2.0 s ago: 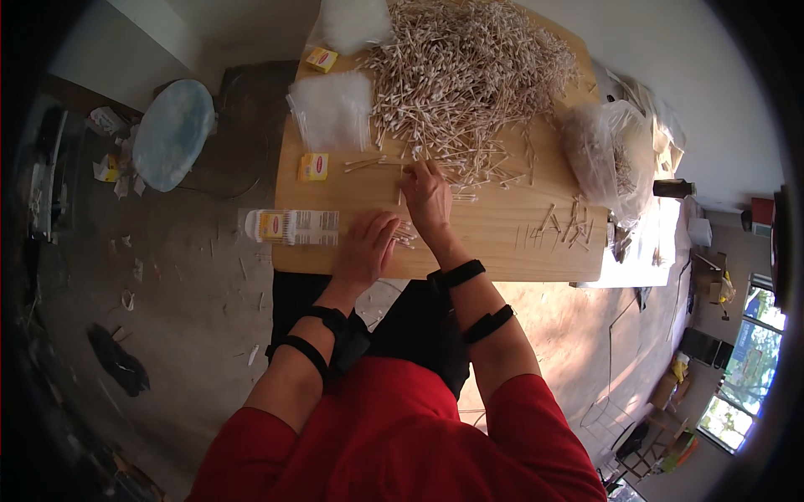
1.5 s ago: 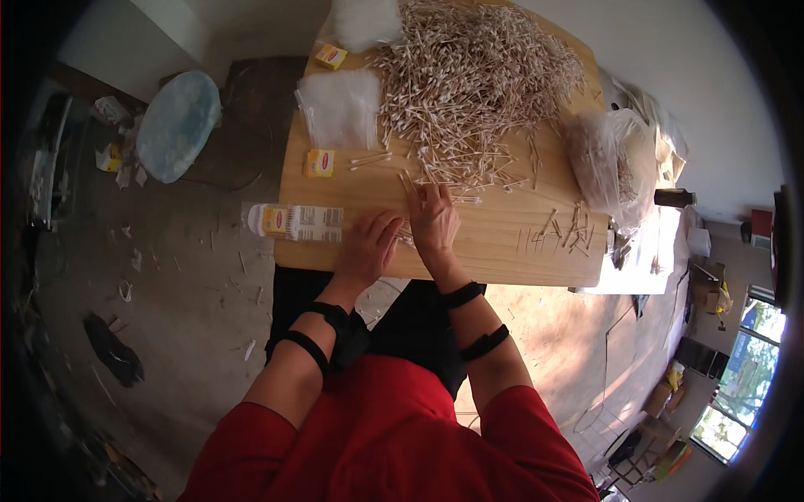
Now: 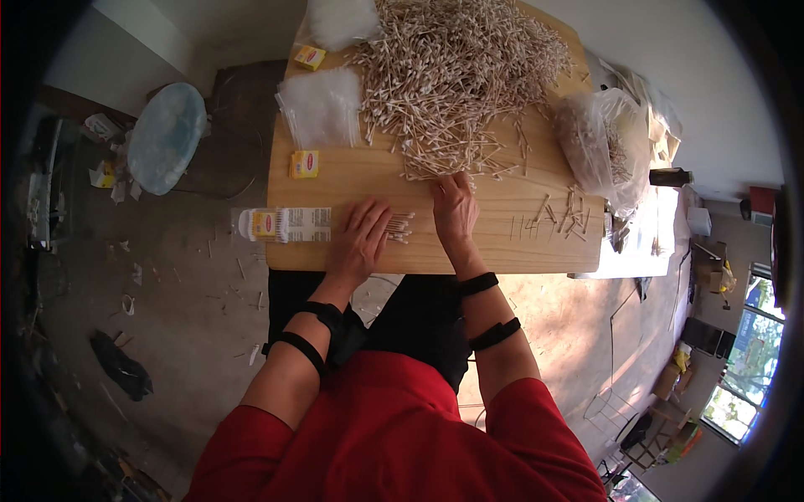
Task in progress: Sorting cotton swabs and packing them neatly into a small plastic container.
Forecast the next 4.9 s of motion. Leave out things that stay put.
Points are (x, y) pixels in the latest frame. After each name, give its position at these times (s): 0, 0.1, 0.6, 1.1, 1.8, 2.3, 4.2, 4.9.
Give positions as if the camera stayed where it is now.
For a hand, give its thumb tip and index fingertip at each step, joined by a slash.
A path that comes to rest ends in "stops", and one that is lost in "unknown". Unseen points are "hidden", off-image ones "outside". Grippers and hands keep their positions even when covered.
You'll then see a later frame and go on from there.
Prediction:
left hand: (382, 234)/(388, 209) (382, 235)/(389, 210) (382, 235)/(388, 209) (381, 235)/(387, 210) (384, 237)/(389, 210) (377, 235)/(382, 209) (374, 208)/(366, 180) (371, 261)/(377, 211)
right hand: (435, 183)/(437, 183) (443, 173)/(445, 173) (425, 187)/(428, 184) (413, 182)/(419, 184) (401, 173)/(406, 170) (517, 211)/(519, 209) (408, 209)/(404, 193) (391, 257)/(402, 218)

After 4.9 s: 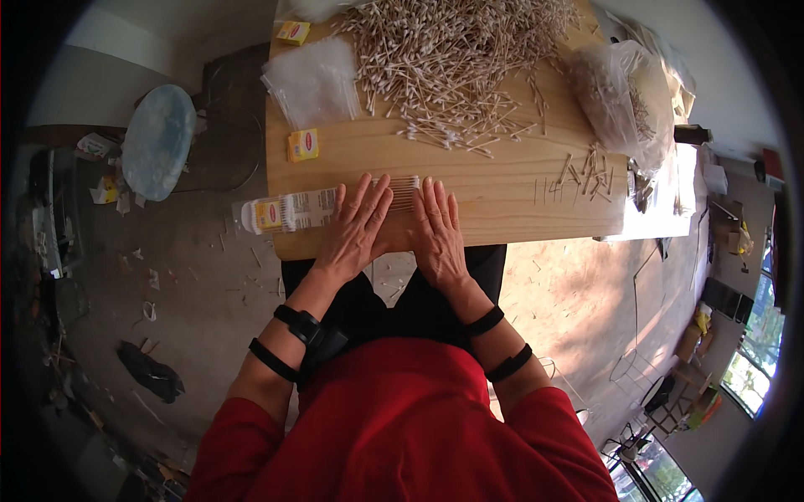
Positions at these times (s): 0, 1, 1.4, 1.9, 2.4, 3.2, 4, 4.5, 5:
small bunch of cotton swabs: (400, 193) (391, 197) (393, 194) (347, 203) (326, 205) (346, 196) (321, 203) (314, 203) (301, 204)
left hand: (387, 238)/(389, 185) (377, 230)/(355, 172) (386, 194)/(358, 152) (330, 196)/(321, 168) (336, 260)/(300, 221) (350, 250)/(332, 187) (310, 244)/(277, 193) (312, 247)/(273, 195) (321, 258)/(276, 193)
right hand: (408, 232)/(417, 190) (428, 187)/(425, 165) (422, 186)/(420, 162) (362, 191)/(355, 168) (349, 224)/(341, 183) (374, 216)/(368, 179) (349, 211)/(343, 176) (341, 213)/(334, 177) (312, 217)/(306, 184)

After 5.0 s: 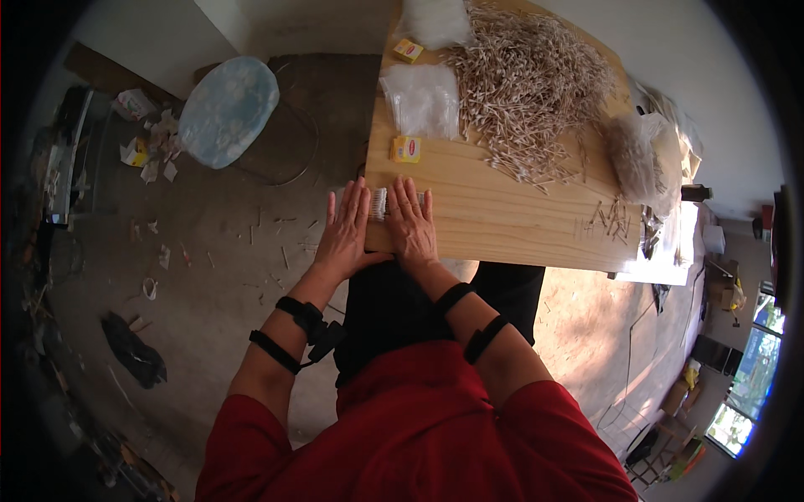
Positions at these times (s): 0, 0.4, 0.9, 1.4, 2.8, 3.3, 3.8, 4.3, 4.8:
small bunch of cotton swabs: (383, 203) (408, 206) (402, 209) (401, 208) hidden hidden hidden hidden hidden
small bunch of cotton swabs: hidden hidden hidden hidden hidden hidden (459, 213) (457, 228) (462, 234)
left hand: (387, 259)/(365, 187) (381, 227)/(347, 176) (337, 191)/(342, 199) (332, 188)/(338, 191) (493, 178)/(495, 174) (462, 208)/(472, 196) (451, 221)/(456, 211) (449, 235)/(449, 227) (460, 237)/(454, 232)
right hand: (389, 219)/(392, 187) (437, 205)/(438, 183) (418, 204)/(424, 180) (424, 201)/(424, 176) (537, 201)/(541, 196) (512, 214)/(514, 208) (489, 211)/(491, 204) (469, 211)/(469, 207) (473, 200)/(474, 197)

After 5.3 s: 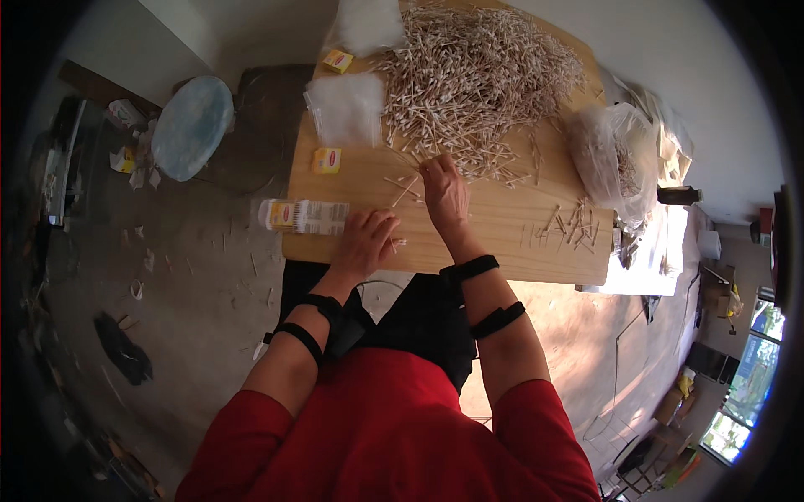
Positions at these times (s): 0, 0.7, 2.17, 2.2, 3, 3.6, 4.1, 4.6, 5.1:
left hand: (392, 243)/(396, 220) (383, 220)/(385, 216) (383, 239)/(385, 221) (382, 240)/(384, 222) (378, 251)/(375, 208) (386, 244)/(389, 216) (389, 245)/(395, 211) (389, 245)/(391, 216) (387, 244)/(389, 217)
right hand: (420, 176)/(421, 173) (416, 210)/(423, 209) (460, 218)/(464, 212) (459, 219)/(463, 213) (400, 250)/(402, 246) (443, 216)/(448, 211) (410, 225)/(412, 221) (452, 197)/(454, 196) (431, 206)/(434, 206)

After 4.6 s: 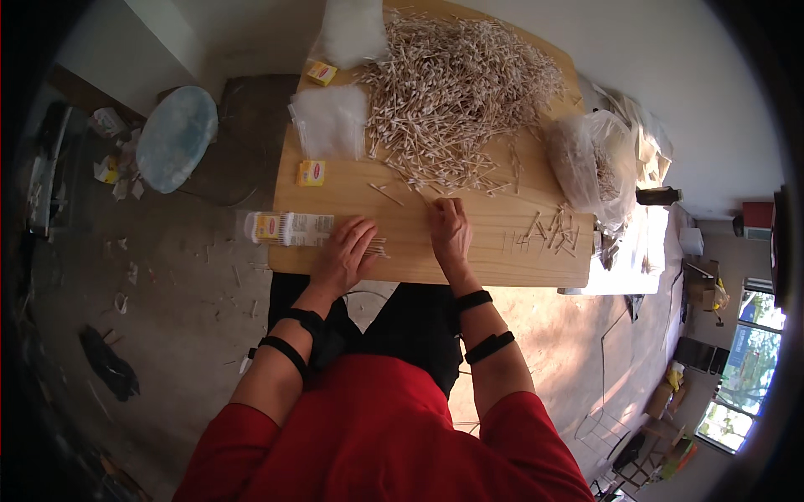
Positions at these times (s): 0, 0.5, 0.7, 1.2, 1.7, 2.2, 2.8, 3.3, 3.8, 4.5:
right hand: (434, 207)/(436, 206) (413, 217)/(416, 216) (417, 216)/(420, 212) (390, 213)/(389, 210) (405, 205)/(403, 198) (410, 221)/(413, 220) (382, 230)/(386, 228) (406, 218)/(411, 215) (402, 203)/(407, 202) (393, 213)/(389, 209)

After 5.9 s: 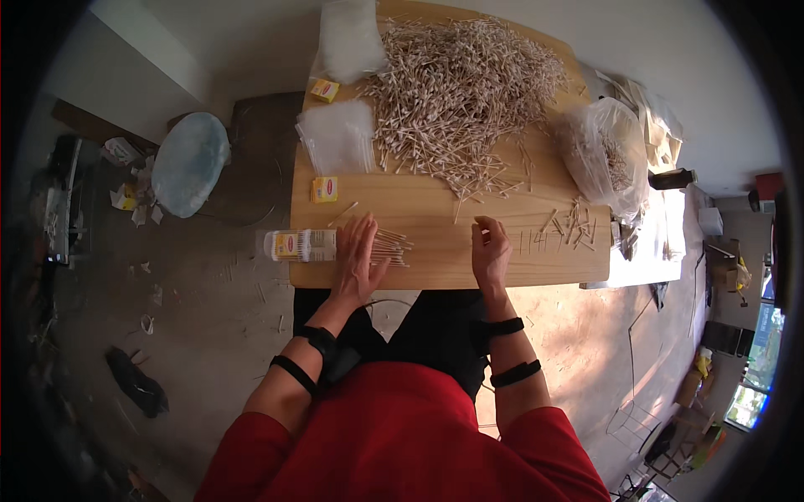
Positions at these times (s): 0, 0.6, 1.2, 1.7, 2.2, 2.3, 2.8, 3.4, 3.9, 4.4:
small bunch of cotton swabs: (389, 247) (385, 247) (382, 249) (382, 250) (382, 246) (383, 246) (347, 246) (344, 243) stops
left hand: (383, 256)/(373, 220) (378, 200)/(379, 195) (359, 242)/(350, 213) (379, 247)/(364, 210) (371, 237)/(360, 207) (377, 238)/(371, 209) (328, 237)/(324, 212) (350, 286)/(337, 233) (338, 281)/(311, 230) (320, 277)/(299, 228)
right hand: (480, 226)/(484, 222) (430, 263)/(429, 256) (412, 246)/(413, 223) (407, 242)/(403, 223) (405, 240)/(401, 221) (396, 238)/(392, 220) (366, 241)/(361, 217) (353, 260)/(349, 225) (358, 258)/(355, 224) (358, 256)/(357, 224)

